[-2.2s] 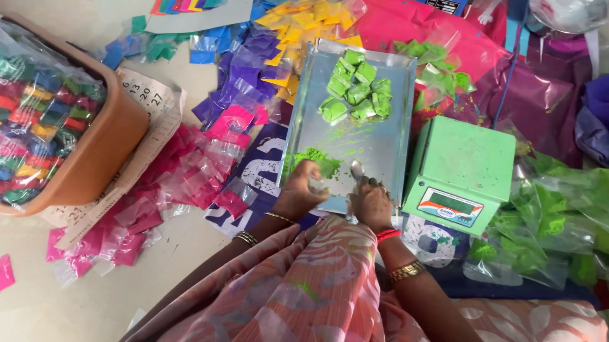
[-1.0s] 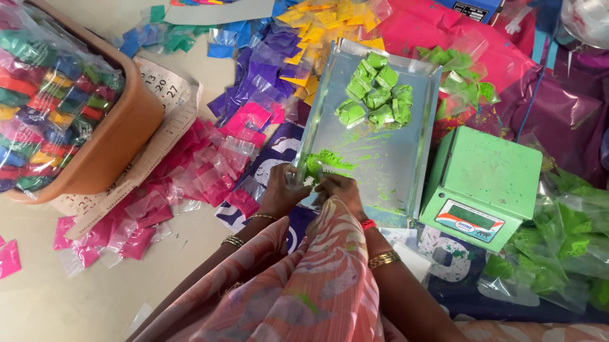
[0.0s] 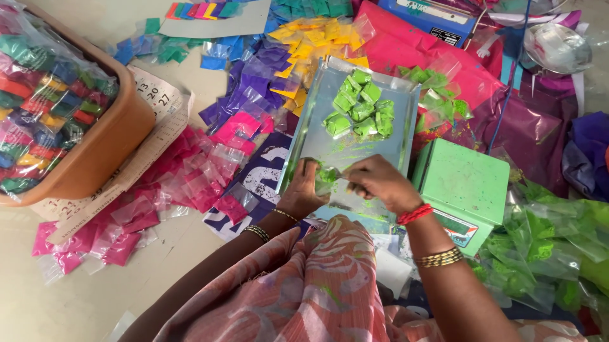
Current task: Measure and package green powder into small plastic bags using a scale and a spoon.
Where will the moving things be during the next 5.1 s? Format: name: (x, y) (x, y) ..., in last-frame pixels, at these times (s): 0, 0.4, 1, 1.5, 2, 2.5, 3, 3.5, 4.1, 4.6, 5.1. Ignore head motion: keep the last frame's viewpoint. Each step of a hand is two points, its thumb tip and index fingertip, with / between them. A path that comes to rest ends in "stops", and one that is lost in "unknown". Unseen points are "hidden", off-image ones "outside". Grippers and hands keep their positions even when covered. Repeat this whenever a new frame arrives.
metal spoon: (346, 178) (350, 166) (311, 182) (333, 173) (346, 179) (333, 178) (316, 185) (337, 195) (314, 185) (299, 189) (338, 170)
small clear bag of green powder: (324, 179) (299, 179) (289, 184) (297, 180) (321, 179) (284, 172) (278, 180) (283, 180) (279, 177) (283, 178) (298, 175)
left hand: (331, 196)/(319, 166) (309, 189)/(294, 166) (298, 197)/(280, 176) (306, 193)/(290, 170) (324, 191)/(313, 163) (295, 180)/(276, 163) (287, 187)/(269, 174) (291, 192)/(281, 180) (286, 189)/(281, 181) (289, 190)/(285, 180) (307, 187)/(294, 159)
right hand: (347, 176)/(344, 183) (354, 176)/(346, 165) (314, 182)/(304, 178) (340, 177)/(334, 170) (354, 181)/(345, 180) (349, 187)/(339, 176) (317, 198)/(316, 180) (337, 201)/(335, 191) (324, 194)/(325, 183) (298, 194)/(295, 187) (347, 176)/(341, 171)

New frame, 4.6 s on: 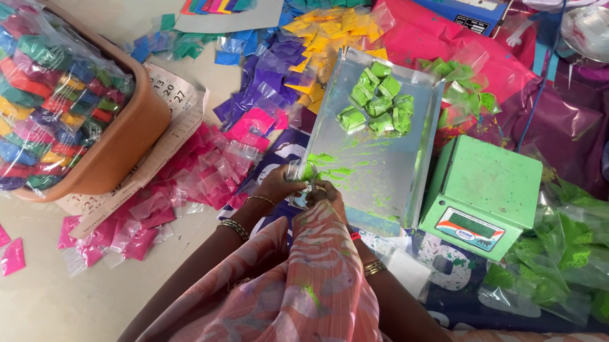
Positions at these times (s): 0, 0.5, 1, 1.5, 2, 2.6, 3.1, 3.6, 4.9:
metal spoon: (315, 184) (355, 166) (362, 173) (356, 155) (327, 187) (335, 175) (314, 187) (335, 172) (346, 172)
small clear bag of green powder: (299, 173) (314, 170) (331, 170) (319, 165) (294, 178) (296, 183) (299, 188) (299, 182) (329, 168)
left hand: (305, 185)/(301, 176) (323, 183)/(310, 155) (339, 184)/(326, 151) (330, 178)/(315, 152) (300, 189)/(295, 176) (303, 200)/(300, 191) (305, 202)/(309, 190) (311, 201)/(298, 172) (337, 183)/(326, 153)
right hand: (314, 190)/(311, 182) (365, 173)/(359, 167) (372, 176)/(362, 174) (366, 183)/(355, 155) (324, 192)/(325, 182) (337, 182)/(331, 167) (322, 197)/(314, 182) (346, 183)/(340, 174) (353, 185)/(350, 173)

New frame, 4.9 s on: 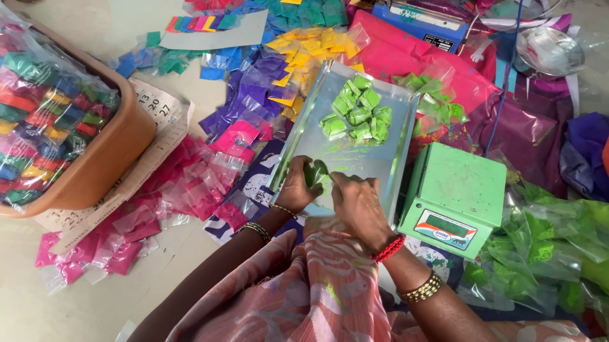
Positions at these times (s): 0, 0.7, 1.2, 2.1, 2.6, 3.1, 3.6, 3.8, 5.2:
metal spoon: (329, 176) (349, 162) (316, 186) (326, 193) (311, 192) (313, 189) (373, 160) (379, 166) (368, 198)
small clear bag of green powder: (313, 174) (303, 167) (278, 186) (289, 201) (293, 205) (284, 193) (314, 171) (315, 168) (325, 175)
left hand: (322, 187)/(310, 159) (315, 179)/(300, 155) (290, 199)/(284, 185) (297, 214)/(296, 206) (297, 216)/(295, 204) (295, 210)/(284, 184) (326, 187)/(310, 155) (329, 183)/(312, 150) (337, 190)/(323, 157)
right hand: (337, 187)/(333, 176) (360, 173)/(356, 158) (314, 203)/(313, 181) (325, 211)/(329, 199) (311, 205)/(310, 191) (321, 197)/(317, 188) (388, 166)/(380, 162) (394, 171)/(387, 168) (377, 200)/(372, 191)

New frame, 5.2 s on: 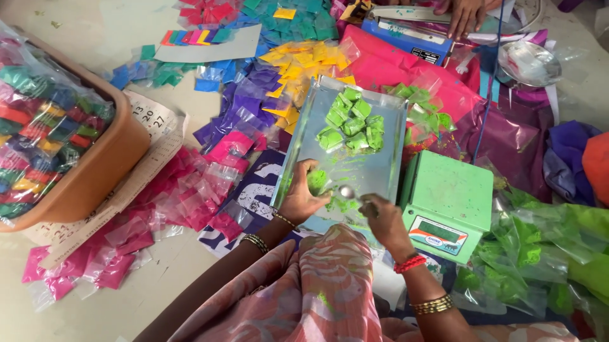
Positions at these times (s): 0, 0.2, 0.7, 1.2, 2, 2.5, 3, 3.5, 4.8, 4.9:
metal spoon: (360, 200) (356, 217) (367, 217) (380, 217) stops
small clear bag of green powder: (318, 180) (326, 190) (353, 216) (385, 227) (386, 206) (384, 220) (394, 227) (440, 247) (413, 253) (413, 252)
left hand: (329, 194)/(315, 161) (335, 206)/(324, 171) (365, 250)/(364, 203) (370, 217)/(367, 193) (373, 208)/(372, 209) (375, 217)/(375, 219) (386, 224)/(384, 225) (423, 254)/(440, 244) (404, 249)/(401, 251) (403, 249)/(400, 250)
right hand: (368, 203)/(363, 194) (358, 199)/(362, 183) (365, 220)/(365, 216) (403, 223)/(397, 216) (397, 217)/(395, 207) (460, 222)/(465, 220) (417, 240)/(413, 251) (461, 248)/(453, 259) (435, 247)/(427, 242) (434, 247)/(426, 243)

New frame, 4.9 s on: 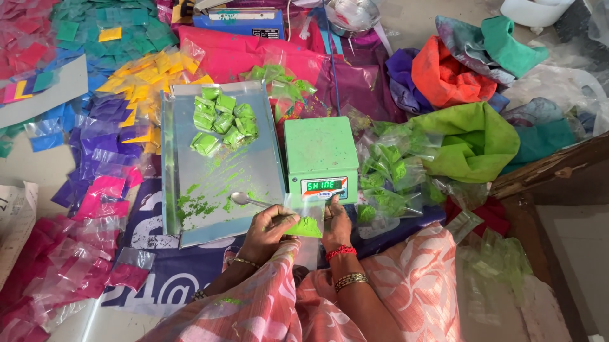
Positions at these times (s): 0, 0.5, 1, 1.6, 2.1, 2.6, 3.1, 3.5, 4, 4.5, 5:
small clear bag of green powder: (305, 217) (297, 218) (296, 234) (320, 159) (328, 147) (329, 151) (329, 151) (330, 149) (323, 144) (340, 137) (328, 141)
steel tray with green packets: (225, 161) (225, 161) (225, 161) (225, 161) (225, 161) (215, 158) (184, 177) (175, 176) (184, 170) stops
left hand: (295, 218)/(295, 220) (289, 221)/(286, 221) (291, 233)/(286, 233) (291, 242)/(286, 220) (247, 232)/(246, 227) (157, 211)/(156, 214) (104, 227)/(99, 227) (90, 227)/(83, 228) (145, 212)/(128, 196) (280, 284)/(285, 267) (282, 266)/(276, 236)
right hand: (338, 198)/(331, 197) (330, 200)/(326, 199) (305, 233)/(303, 227) (330, 162)/(326, 159) (341, 144)/(343, 139) (339, 148)/(340, 140) (340, 147)/(341, 139) (340, 145)/(341, 137) (336, 142)/(337, 136) (353, 139)/(353, 132) (343, 143)/(343, 138)

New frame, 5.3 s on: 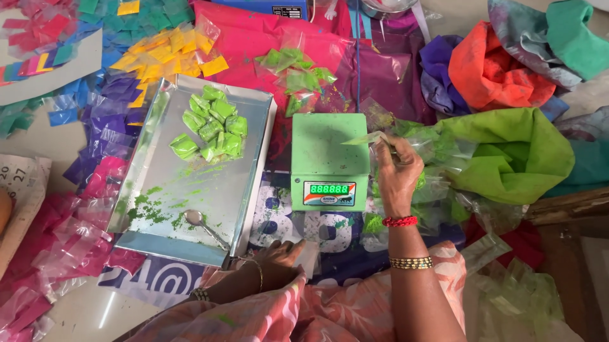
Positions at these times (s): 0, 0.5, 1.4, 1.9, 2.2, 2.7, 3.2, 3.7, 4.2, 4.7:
small clear bag of green powder: (363, 140) (362, 141) (365, 136) (374, 131) (379, 128) (359, 129) (355, 137) (350, 140) (347, 155) (347, 155)
left hand: (302, 271)/(301, 241) (298, 263)/(300, 227) (290, 266)/(291, 254) (289, 269)/(288, 259) (289, 270)/(289, 261) (290, 271)/(291, 261) (292, 270)/(291, 261) (290, 270)/(290, 261) (291, 276)/(295, 271) (242, 221)/(256, 204)
right hand: (380, 143)/(380, 137) (379, 143)/(378, 137) (382, 140)/(382, 135) (392, 132)/(392, 128) (396, 130)/(396, 126) (374, 127)/(374, 123) (369, 136)/(367, 132) (366, 139)/(364, 135) (422, 144)/(435, 133) (430, 151)/(438, 147)

